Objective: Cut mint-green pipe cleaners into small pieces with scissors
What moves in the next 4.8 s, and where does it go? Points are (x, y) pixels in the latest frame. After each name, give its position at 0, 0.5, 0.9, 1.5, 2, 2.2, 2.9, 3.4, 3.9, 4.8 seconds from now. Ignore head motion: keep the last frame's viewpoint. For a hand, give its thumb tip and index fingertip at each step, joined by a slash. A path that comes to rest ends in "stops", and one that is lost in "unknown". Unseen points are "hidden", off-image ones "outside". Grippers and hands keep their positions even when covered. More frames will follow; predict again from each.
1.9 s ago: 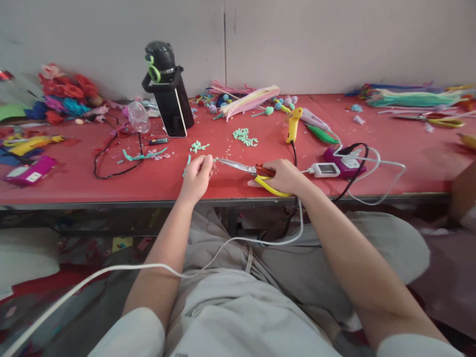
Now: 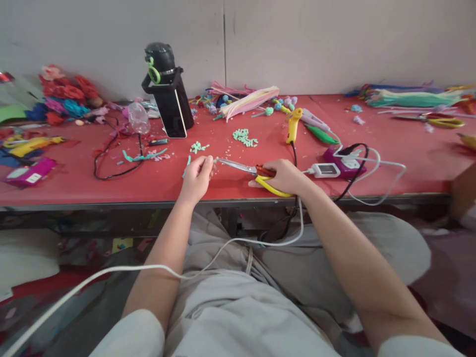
scissors with yellow and red handles: (254, 172) (255, 172) (255, 171) (255, 172) (255, 171) (257, 168) (269, 155) (277, 147) (275, 150) (275, 150)
left hand: (167, 147)/(164, 165) (166, 148)/(164, 165) (166, 147)/(163, 165) (166, 148)/(163, 166) (166, 148)/(164, 165) (159, 144)/(160, 160) (165, 126)/(164, 128) (184, 130)/(185, 127) (186, 130)/(184, 130) (188, 130)/(183, 132)
right hand: (199, 178)/(225, 172) (198, 178)/(225, 172) (198, 178)/(224, 173) (200, 179)/(225, 174) (198, 176)/(225, 172) (198, 173)/(225, 172) (205, 157)/(230, 162) (209, 149)/(232, 157) stops

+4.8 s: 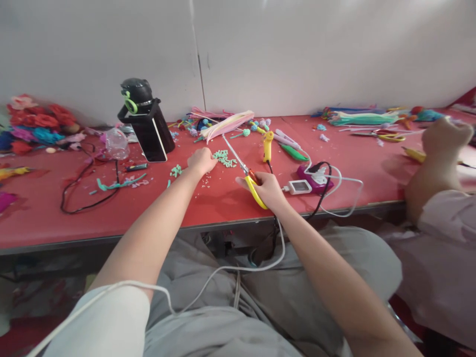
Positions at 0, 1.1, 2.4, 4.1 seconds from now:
small mint-green pipe cleaner piece: hidden hidden (220, 168) (228, 183)
left hand: (169, 153)/(166, 155) (164, 151)/(163, 152) (176, 157)/(169, 163) (185, 179)/(176, 179)
right hand: (186, 175)/(209, 180) (187, 175)/(209, 180) (182, 173)/(200, 177) unknown

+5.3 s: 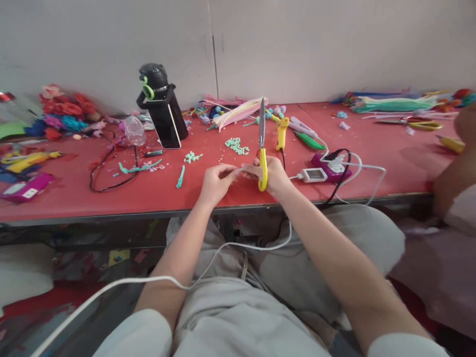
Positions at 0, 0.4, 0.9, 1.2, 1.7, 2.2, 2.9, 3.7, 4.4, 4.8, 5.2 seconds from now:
scissors with yellow and red handles: (263, 149) (261, 149) (260, 150) (257, 150) (255, 151) (247, 174) stops
small mint-green pipe cleaner piece: (240, 169) (240, 169) (239, 170) (238, 170) (236, 168) (203, 167) (209, 168) stops
left hand: (195, 163)/(192, 165) (195, 164)/(192, 165) (193, 164)/(191, 166) (195, 165)/(192, 168) (189, 160)/(186, 169) (154, 159)/(154, 167) (159, 160)/(160, 168) stops
right hand: (190, 160)/(210, 159) (188, 158)/(209, 158) (187, 157)/(208, 159) (185, 157)/(207, 159) (186, 158)/(206, 162) (196, 178)/(221, 176) (195, 185)/(217, 180) stops

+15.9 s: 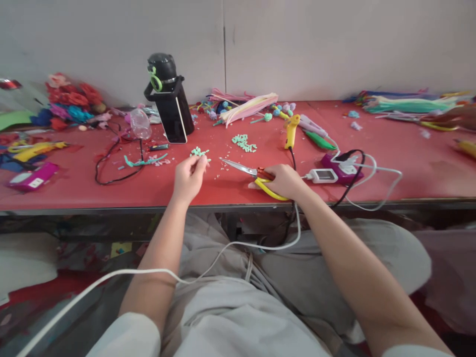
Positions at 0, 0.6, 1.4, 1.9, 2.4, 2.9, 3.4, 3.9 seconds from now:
scissors with yellow and red handles: (255, 174) (258, 171) (274, 157) (274, 156) (263, 152) (261, 146) stops
small mint-green pipe cleaner piece: hidden hidden hidden hidden (233, 157) (242, 164) (245, 169) (243, 167)
left hand: (156, 148)/(157, 160) (153, 129)/(154, 131) (197, 142)/(196, 142) (193, 138)/(194, 141) (184, 148)/(183, 153) (195, 155)/(196, 160) (198, 166)/(194, 168) (192, 163)/(191, 167)
right hand: (199, 177)/(222, 177) (200, 172)/(225, 173) (210, 157)/(233, 164) (210, 158)/(232, 164) (201, 154)/(217, 161) (195, 155)/(213, 156) (194, 154)/(211, 155) (192, 153)/(207, 156)

